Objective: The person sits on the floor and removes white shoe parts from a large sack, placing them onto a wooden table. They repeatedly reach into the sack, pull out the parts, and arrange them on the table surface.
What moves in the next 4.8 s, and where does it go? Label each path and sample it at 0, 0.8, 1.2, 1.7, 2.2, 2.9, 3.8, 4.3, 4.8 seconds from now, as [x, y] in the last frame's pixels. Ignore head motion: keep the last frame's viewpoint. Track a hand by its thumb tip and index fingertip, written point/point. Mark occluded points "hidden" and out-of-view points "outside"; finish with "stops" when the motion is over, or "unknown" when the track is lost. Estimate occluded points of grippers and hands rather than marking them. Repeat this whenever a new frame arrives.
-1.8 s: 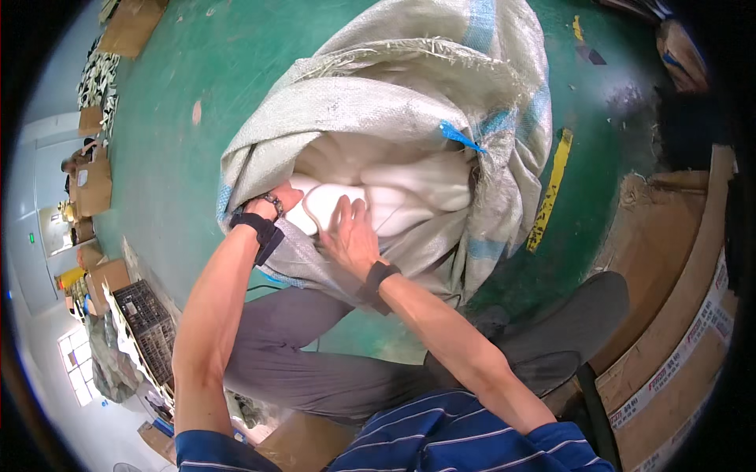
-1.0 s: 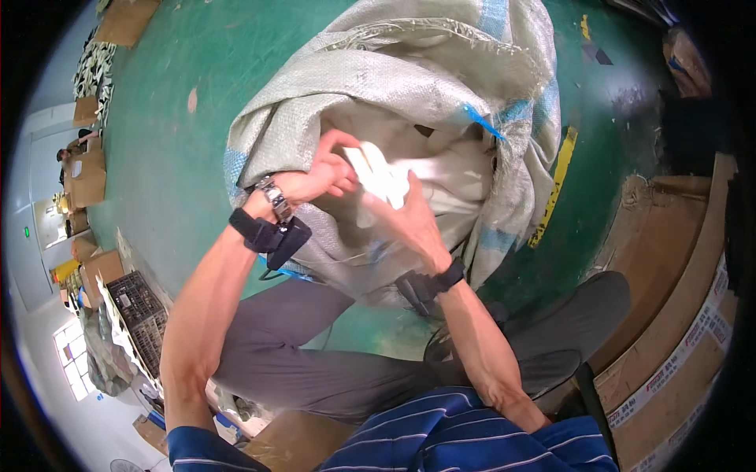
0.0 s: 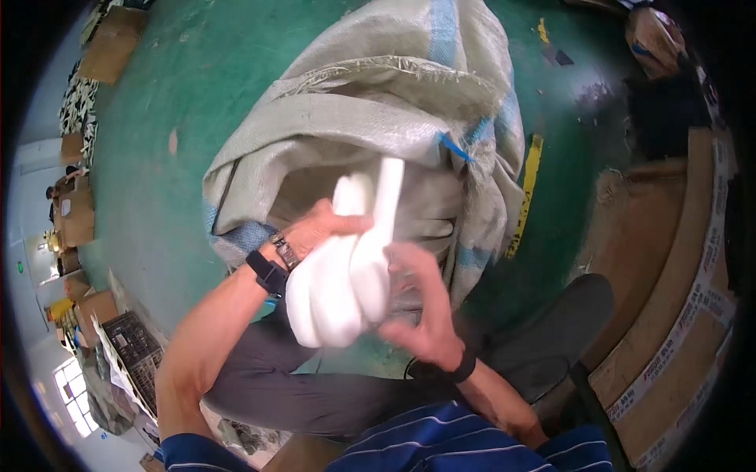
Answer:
large woven sack with blue stripes: [372, 136] [372, 136] [372, 136] [372, 136] [372, 136] [372, 136] [372, 136] [372, 136] [396, 171]
bunch of white foam saddle-shaped parts: [345, 265] [409, 293] [508, 233] [518, 228] [464, 241] [521, 225] [495, 277] [439, 259] [463, 235]
left hand: [368, 227]/[371, 217] [441, 239]/[425, 217] [374, 218]/[366, 193] [407, 244]/[393, 206] [442, 277]/[440, 244] [405, 229]/[412, 213] [399, 211]/[420, 187] [428, 245]/[440, 215] [401, 90]/[425, 73]
right hand: [381, 323]/[396, 255] [407, 276]/[431, 243] [507, 230]/[537, 212] [508, 230]/[551, 216] [451, 296]/[487, 242] [538, 236]/[555, 207] [507, 293]/[490, 262] [452, 271]/[456, 224] [485, 228]/[500, 200]

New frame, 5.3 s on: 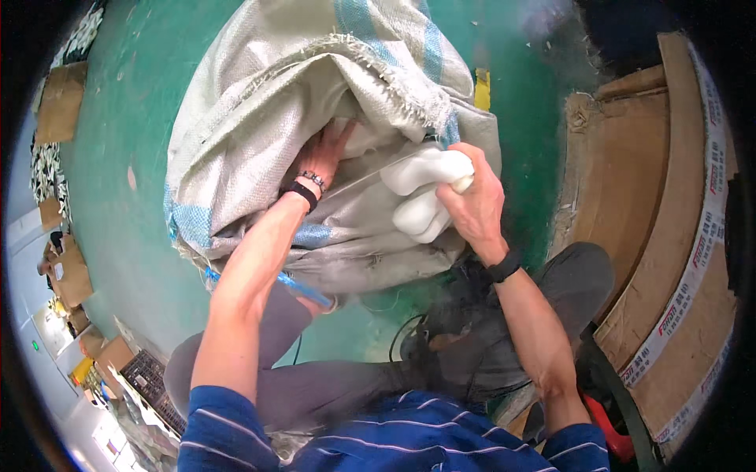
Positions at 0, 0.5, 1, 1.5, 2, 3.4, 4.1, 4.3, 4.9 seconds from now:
bunch of white foam saddle-shaped parts: [425, 189] [425, 204] [453, 278] hidden hidden hidden hidden hidden hidden
small bunch of white foam saddle-shaped parts: [360, 136] [376, 149] [356, 135] [185, 383] hidden hidden hidden hidden hidden
left hand: [329, 147]/[352, 119] [353, 168]/[351, 155] [331, 149]/[333, 129] [184, 390]/[194, 346] unknown
right hand: [446, 183]/[454, 149] [448, 210]/[457, 169] [499, 326]/[544, 278] unknown

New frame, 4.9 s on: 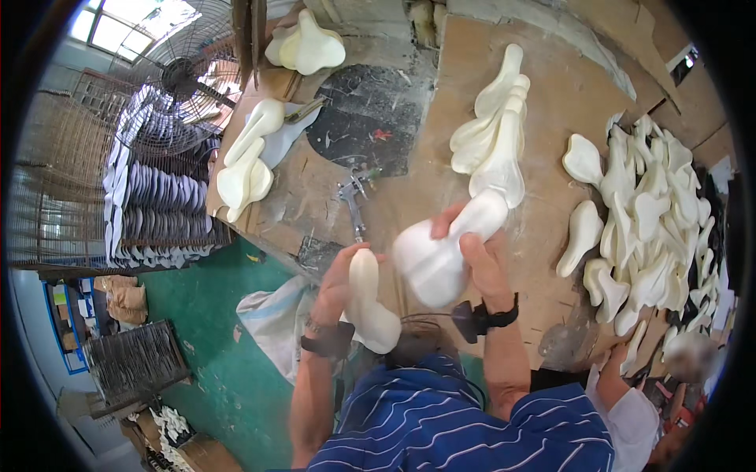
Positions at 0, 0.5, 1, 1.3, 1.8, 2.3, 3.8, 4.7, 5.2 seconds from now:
large woven sack with blue stripes: [278, 321] [278, 321] [278, 321] [278, 321] [278, 321] [278, 321] [289, 350] stops
small bunch of white foam saddle-shaped parts: [408, 274] [407, 309] [486, 200] [490, 212] [482, 223] stops
left hand: [353, 295]/[369, 255] [386, 283]/[383, 247] [360, 344]/[367, 329] outside outside [311, 378]/[311, 370] [303, 380]/[299, 383] [307, 388]/[298, 393] [290, 365]/[285, 369]
right hand: [459, 237]/[442, 217] [393, 297]/[400, 253] [484, 185]/[521, 182] [493, 201]/[525, 188] [366, 306]/[367, 285] [322, 350]/[324, 344] [269, 340]/[267, 340] [269, 347]/[266, 348] [279, 356]/[277, 358]

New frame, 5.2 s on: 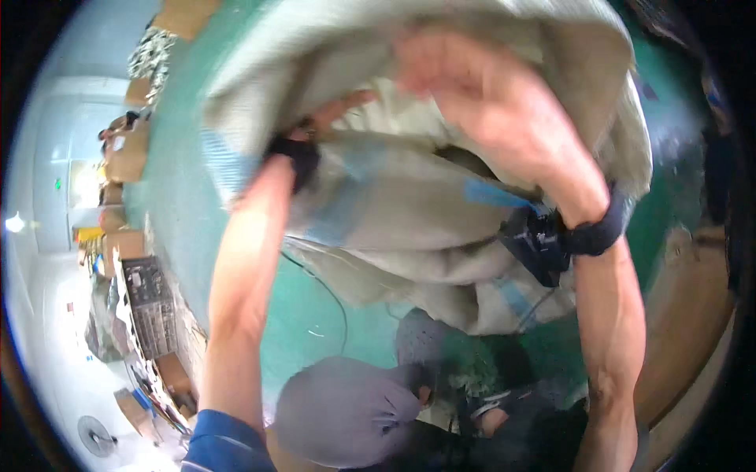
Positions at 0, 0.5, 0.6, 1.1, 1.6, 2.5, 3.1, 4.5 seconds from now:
left hand: [366, 106]/[350, 86] [335, 129]/[319, 109] [318, 132]/[304, 115] [292, 145]/[280, 130] [323, 198]/[311, 179] unknown
right hand: [433, 87]/[408, 66] [407, 116]/[408, 90] [403, 121]/[403, 94] [389, 150]/[388, 121] [408, 206]/[409, 179] unknown

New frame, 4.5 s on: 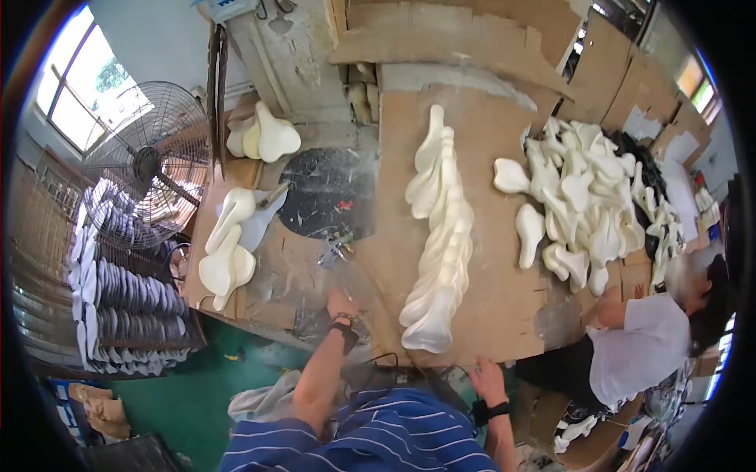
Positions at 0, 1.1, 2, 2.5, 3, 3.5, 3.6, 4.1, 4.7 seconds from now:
metal spray gun with green collar: [337, 254] [472, 378] outside outside outside outside outside outside [496, 460]
white foam saddle-shaped parts: [430, 324] [430, 324] [430, 324] [428, 318] [416, 315] [373, 343] [401, 333] [373, 326] [439, 315]
left hand: [358, 300]/[340, 292] [459, 426]/[465, 399] [390, 339]/[391, 320] [399, 314]/[396, 305] [391, 321]/[390, 305] [349, 357]/[346, 342] [375, 344]/[374, 328] [352, 345]/[346, 325] [402, 334]/[407, 305]
right hand: [470, 371]/[478, 358] [445, 420]/[466, 393] outside/[491, 471] outside/[505, 469] outside/[500, 464] outside/[501, 462] outside/[510, 460] outside/[485, 459] [483, 466]/[509, 442]

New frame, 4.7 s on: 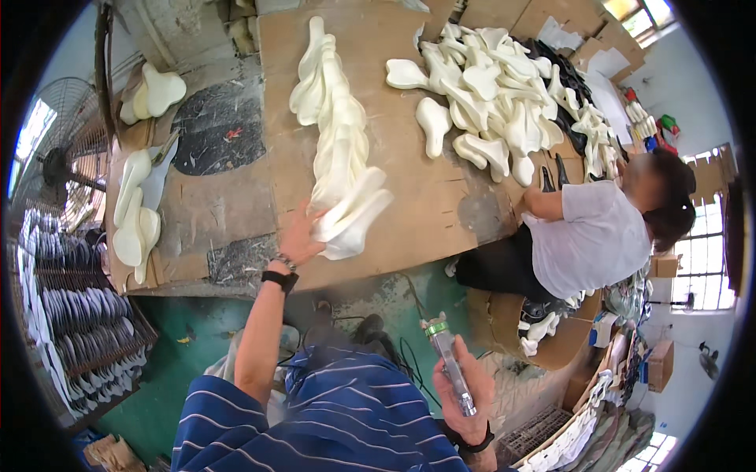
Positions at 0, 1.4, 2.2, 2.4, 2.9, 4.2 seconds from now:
metal spray gun with green collar: [451, 366] [434, 357] [442, 337] [458, 330] [451, 309] [461, 308]
white foam saddle-shaped parts: hidden [340, 190] [288, 215] [334, 191] [431, 127] hidden
left hand: [319, 246]/[318, 213] [308, 209]/[309, 189] [271, 239]/[265, 222] [310, 206]/[308, 185] [402, 162]/[399, 129] [324, 177]/[321, 164]
right hand: [436, 375]/[458, 340] [428, 374]/[436, 333] [433, 351]/[447, 306] [439, 343]/[464, 304] [438, 326]/[460, 293] [448, 320]/[466, 279]

